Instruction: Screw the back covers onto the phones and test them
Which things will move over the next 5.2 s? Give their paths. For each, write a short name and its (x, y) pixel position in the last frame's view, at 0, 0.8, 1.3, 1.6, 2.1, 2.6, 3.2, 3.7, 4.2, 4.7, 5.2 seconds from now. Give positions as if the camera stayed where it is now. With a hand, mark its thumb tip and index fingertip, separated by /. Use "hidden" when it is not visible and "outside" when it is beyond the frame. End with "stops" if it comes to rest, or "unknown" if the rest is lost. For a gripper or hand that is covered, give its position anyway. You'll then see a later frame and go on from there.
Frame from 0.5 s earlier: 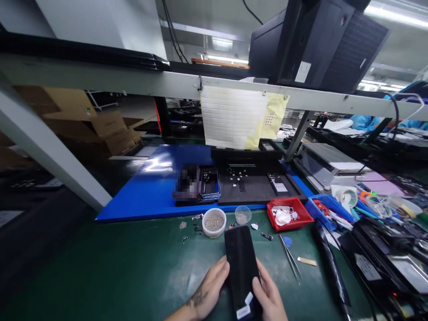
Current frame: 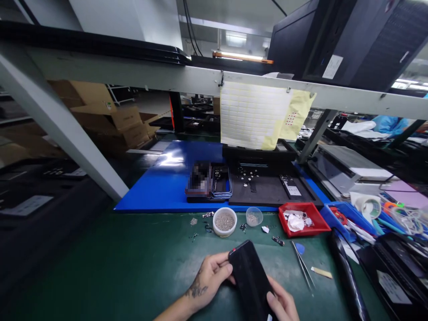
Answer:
black smartphone: (253, 284) (250, 281) (255, 273) (249, 269) (231, 276) (230, 277) (230, 276) (229, 265) (227, 262) (232, 278) (233, 284)
left hand: (237, 266)/(246, 264) (236, 263)/(243, 252) (251, 317)/(247, 257) (239, 295)/(238, 241) (214, 245)/(246, 252) (211, 245)/(245, 251) (212, 244)/(243, 248) (215, 250)/(226, 237) (216, 255)/(223, 236) (214, 262)/(225, 244) (218, 263)/(238, 251)
right hand: (269, 290)/(260, 276) (263, 285)/(257, 271) (265, 273)/(263, 260) (259, 268)/(254, 258) outside/(245, 275) outside/(247, 279) outside/(247, 276) (253, 317)/(250, 268) (258, 312)/(254, 268) (262, 302)/(255, 284) outside/(241, 295)

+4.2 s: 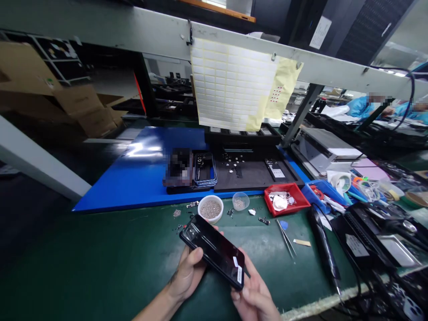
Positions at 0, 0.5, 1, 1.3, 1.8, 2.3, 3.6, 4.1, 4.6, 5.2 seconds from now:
black smartphone: (214, 251) (220, 264) (220, 271) (229, 255) (227, 259) (231, 267) (238, 276) (240, 291) (237, 292) (232, 289)
left hand: (201, 246)/(208, 225) (198, 254)/(211, 233) (203, 254)/(224, 238) (218, 243)/(224, 241) (221, 245)/(226, 245) (230, 252)/(236, 250) (233, 264)/(236, 262) (235, 282)/(230, 290) (235, 283)/(228, 290) (232, 285)/(223, 288)
right hand: (246, 292)/(241, 251) (250, 281)/(243, 266) (243, 313)/(229, 278) (238, 299)/(239, 272) (239, 298)/(236, 280) (241, 291)/(253, 245) (267, 258)/(263, 249) (278, 298)/(255, 257) (271, 279)/(257, 262) (257, 253)/(253, 254)

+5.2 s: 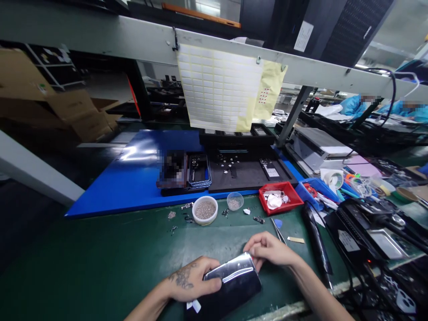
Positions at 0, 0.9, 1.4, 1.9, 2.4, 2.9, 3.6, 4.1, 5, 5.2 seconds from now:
black smartphone: (225, 287) (230, 267) (227, 267) (225, 266) (217, 256) (222, 261) (231, 279) (225, 280) (207, 278) (194, 277)
black phone back cover with camera rings: hidden hidden hidden hidden hidden hidden hidden hidden (222, 263) (212, 256)
left hand: (225, 283)/(216, 287) (221, 296)/(230, 249) (224, 274)/(237, 247) (223, 272)/(233, 245) (214, 267)/(219, 237) (222, 262)/(223, 247) (229, 307)/(235, 251) (224, 289)/(238, 257) (200, 297)/(224, 268) (181, 291)/(217, 268)
right hand: (249, 251)/(246, 252) (248, 277)/(247, 235) (236, 246)/(244, 221) (231, 242)/(239, 215) (233, 303)/(223, 282) (244, 301)/(231, 288) (238, 243)/(238, 234) (238, 239)/(236, 236) (254, 242)/(248, 236) (243, 252)/(237, 243)

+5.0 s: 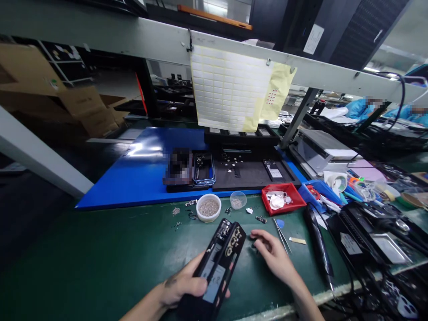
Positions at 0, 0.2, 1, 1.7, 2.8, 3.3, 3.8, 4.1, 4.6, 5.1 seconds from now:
black smartphone: (211, 272) (199, 270) (224, 273) (226, 269) (226, 265) (227, 265) (226, 265) (227, 265) (226, 267) (225, 269)
black phone back cover with camera rings: (226, 259) (216, 251) (236, 257) (234, 259) (230, 261) (229, 261) (230, 261) (230, 263) (230, 266) (229, 267)
left hand: (205, 290)/(227, 263) (187, 283)/(221, 263) (224, 281)/(236, 257) (232, 240)/(234, 234) (225, 243)/(232, 228) (227, 238)/(234, 229) (228, 237)/(235, 230) (226, 239)/(232, 232) (225, 237)/(224, 217) (223, 240)/(225, 219)
right hand: (256, 240)/(251, 235) (245, 250)/(239, 241) (254, 238)/(252, 246) (257, 234)/(255, 243) (233, 239)/(228, 236) (233, 240)/(228, 237) (233, 240)/(228, 237) (235, 239)/(230, 232) (231, 239)/(225, 237) (228, 239)/(223, 237)

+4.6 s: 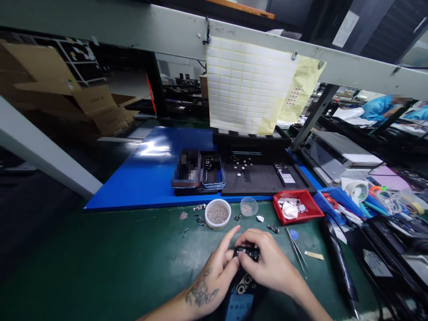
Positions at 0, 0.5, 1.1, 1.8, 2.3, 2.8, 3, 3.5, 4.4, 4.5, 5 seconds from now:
left hand: (239, 252)/(237, 227) (237, 256)/(237, 229) (235, 254)/(241, 234) (227, 257)/(242, 247) (230, 261)/(242, 233) (229, 260)/(241, 231) (229, 259)/(241, 231) (229, 259)/(240, 229) (228, 256)/(239, 246) (228, 256)/(238, 245) (232, 255)/(238, 247)
right hand: (245, 254)/(239, 252) (242, 254)/(237, 252) (249, 246)/(243, 233) (258, 259)/(253, 259) (246, 260)/(241, 251) (244, 259)/(239, 251) (243, 259)/(240, 252) (241, 255)/(240, 252) (264, 278)/(265, 281) (267, 276)/(263, 278) (268, 270)/(262, 269)

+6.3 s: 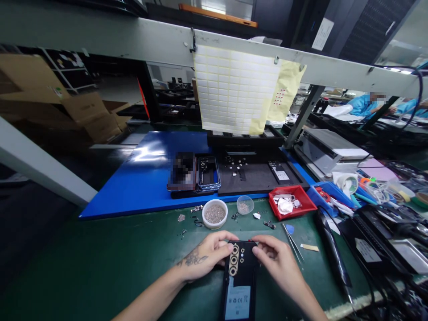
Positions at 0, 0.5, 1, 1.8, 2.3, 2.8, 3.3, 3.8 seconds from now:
black smartphone: (239, 283) (242, 286) (246, 299) (238, 290) (248, 283) (249, 286) (247, 290) (242, 297)
left hand: (238, 245)/(240, 243) (241, 263)/(243, 256) (242, 292)/(260, 282) (234, 254)/(243, 250) (246, 262)/(253, 264) (245, 255)/(246, 269) (243, 254)/(244, 270) (242, 258)/(229, 285)
right hand: (255, 247)/(251, 243) (256, 259)/(251, 248) (255, 292)/(249, 289) (256, 259)/(247, 260) (263, 255)/(249, 256) (265, 260)/(252, 256) (263, 271)/(253, 267) (254, 262)/(271, 285)

